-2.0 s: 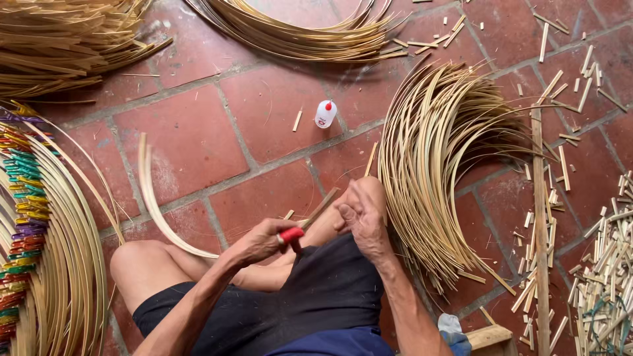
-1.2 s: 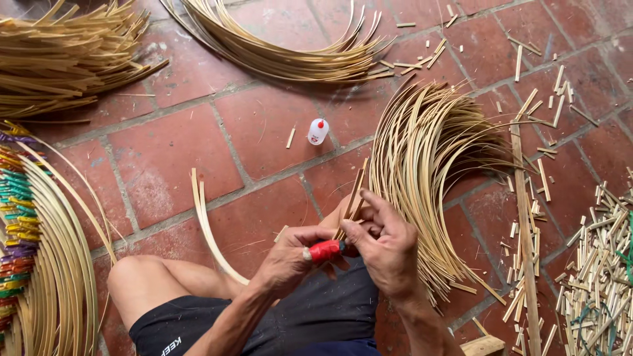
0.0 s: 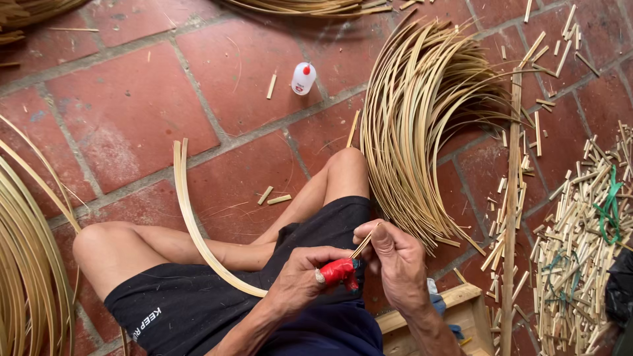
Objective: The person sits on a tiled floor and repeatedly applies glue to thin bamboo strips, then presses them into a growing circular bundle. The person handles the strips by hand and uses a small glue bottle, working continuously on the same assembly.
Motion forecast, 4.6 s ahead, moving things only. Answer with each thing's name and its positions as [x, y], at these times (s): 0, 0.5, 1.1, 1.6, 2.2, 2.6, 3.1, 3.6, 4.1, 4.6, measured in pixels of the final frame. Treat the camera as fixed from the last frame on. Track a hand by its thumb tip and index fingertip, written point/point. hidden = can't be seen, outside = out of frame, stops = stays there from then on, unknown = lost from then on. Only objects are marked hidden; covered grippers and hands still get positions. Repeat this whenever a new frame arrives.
small bunch of curved bamboo strips: [233, 281] [228, 273] [203, 290] [452, 120] hidden hidden hidden hidden hidden hidden
left hand: [346, 265]/[358, 260] [346, 284]/[349, 294] [333, 280]/[333, 257] [258, 270]/[288, 237] [296, 242]/[325, 225] [258, 236]/[264, 222] [118, 190]/[118, 181] outside outside outside
right hand: [384, 228]/[359, 235] [355, 232]/[354, 268] [344, 248]/[338, 260] [511, 238]/[494, 235] [385, 240]/[375, 226] [304, 221]/[298, 213] [80, 80]/[91, 76] outside outside outside

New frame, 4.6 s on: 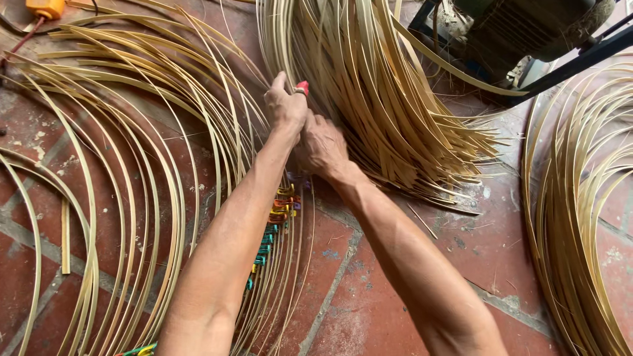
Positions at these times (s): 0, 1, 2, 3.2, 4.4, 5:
thick bundle of curved bamboo strips: [295, 49] [298, 73] outside outside outside outside
left hand: [295, 85]/[277, 74] [278, 94]/[282, 88] [307, 107]/[302, 89] outside outside outside
right hand: [315, 136]/[317, 122] [309, 116]/[310, 94] [627, 158]/outside outside outside outside

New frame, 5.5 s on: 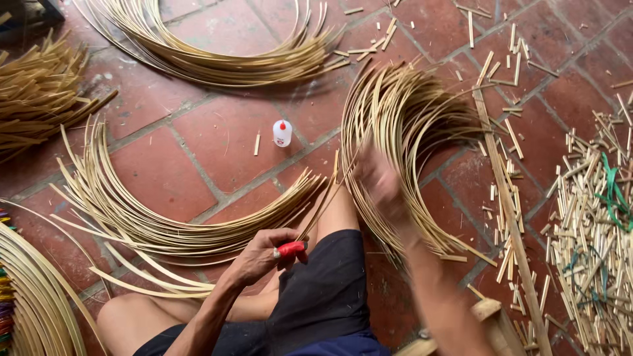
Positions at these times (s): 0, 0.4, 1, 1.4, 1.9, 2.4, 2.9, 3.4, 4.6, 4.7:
small bunch of curved bamboo strips: [203, 288] [216, 301] [212, 299] [212, 305] [215, 313] [197, 318] [201, 322] [384, 139] hidden hidden
left hand: [300, 243]/[304, 247] [316, 258]/[326, 263] [305, 257]/[334, 243] [319, 265]/[341, 261] [329, 290]/[339, 301] [319, 289]/[330, 299] [343, 289]/[339, 276] [288, 227]/[287, 216] [278, 245]/[274, 240] [280, 235]/[274, 232]
right hand: [375, 173]/[359, 140] [315, 210]/[308, 173] [384, 200]/[365, 178] [364, 229]/[334, 237] [335, 241]/[328, 276] [295, 242]/[311, 272] [361, 277]/[347, 261] [412, 212]/[413, 207] [319, 180]/[334, 158] [313, 192]/[331, 169]

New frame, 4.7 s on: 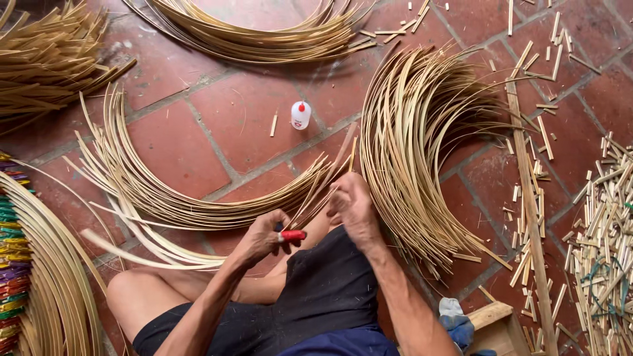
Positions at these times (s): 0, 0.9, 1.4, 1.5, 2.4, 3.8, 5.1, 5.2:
small bunch of curved bamboo strips: [210, 262] [242, 276] [233, 285] [234, 287] [244, 298] [241, 291] [458, 114] [411, 139]
left hand: [295, 233]/[289, 230] [289, 226]/[282, 203] [340, 243]/[356, 240] [335, 247]/[355, 238] [367, 254]/[380, 247] [376, 283]/[388, 292] [287, 231]/[288, 210] [288, 224]/[284, 217]
right hand: [333, 194]/[352, 169] [377, 184]/[378, 168] [377, 202]/[384, 164] [384, 199]/[381, 165] [387, 218]/[387, 173] [368, 230]/[376, 265] [472, 209]/[468, 217] [441, 215]/[438, 217]

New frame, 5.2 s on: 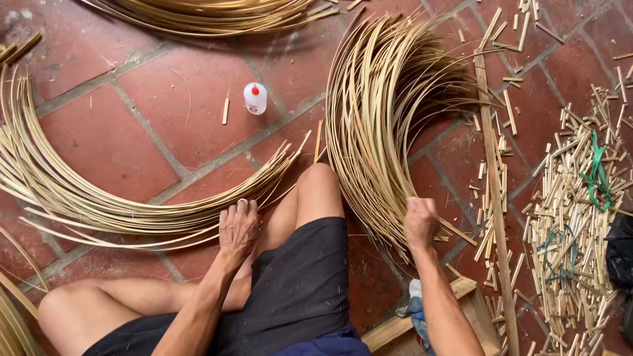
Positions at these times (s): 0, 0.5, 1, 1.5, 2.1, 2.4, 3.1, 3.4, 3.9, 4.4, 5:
small bunch of curved bamboo strips: hidden [155, 257] [168, 260] [183, 269] [185, 298] [195, 288] [168, 291] [213, 289] [211, 301] [202, 309] [184, 296]
left hand: [254, 216]/[249, 209] [255, 217]/[249, 217] [247, 229]/[244, 216] [255, 252]/[261, 237] [256, 278]/[264, 251] [267, 275]/[280, 251] [267, 280]/[271, 227] [317, 256]/[331, 242] [337, 258]/[349, 257] [330, 278]/[342, 271] [323, 287]/[334, 292]
right hand: [411, 198]/[408, 199] [417, 208]/[423, 198] [334, 179]/[310, 170] [302, 314]/[299, 307] [356, 214]/[360, 209] [381, 208]/[375, 198] [382, 203]/[391, 181] [371, 223]/[382, 194] [371, 226]/[365, 214] [369, 238]/[342, 256] [327, 229]/[329, 261]

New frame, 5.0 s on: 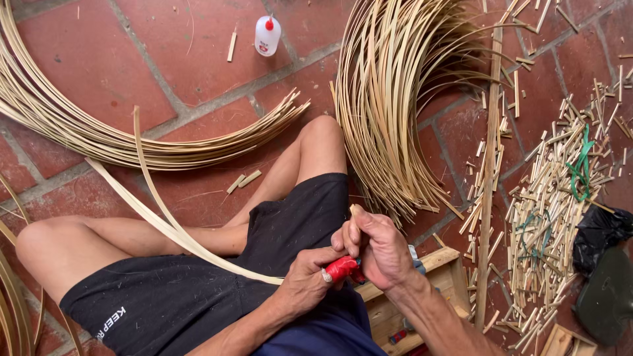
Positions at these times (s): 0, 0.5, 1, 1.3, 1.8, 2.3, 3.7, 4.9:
thick bundle of curved bamboo strips: [109, 143] [109, 143] [109, 143] [109, 143] [109, 143] [109, 143] [107, 162] [113, 179]
small bunch of curved bamboo strips: [213, 258] [208, 260] [228, 287] [297, 240] [409, 116] hidden hidden hidden
left hand: [349, 265]/[357, 271] [348, 270]/[357, 270] [356, 262]/[373, 239] [443, 288]/[458, 257] [317, 252]/[322, 232] [310, 258]/[313, 221] [190, 208]/[167, 191] [191, 180]/[191, 170]
right hand: [362, 208]/[360, 240] [339, 216]/[350, 247] [393, 221]/[374, 232] [467, 219]/[453, 221] [451, 212]/[439, 209] [348, 224]/[334, 210] [219, 162]/[221, 148] [221, 169]/[228, 169]

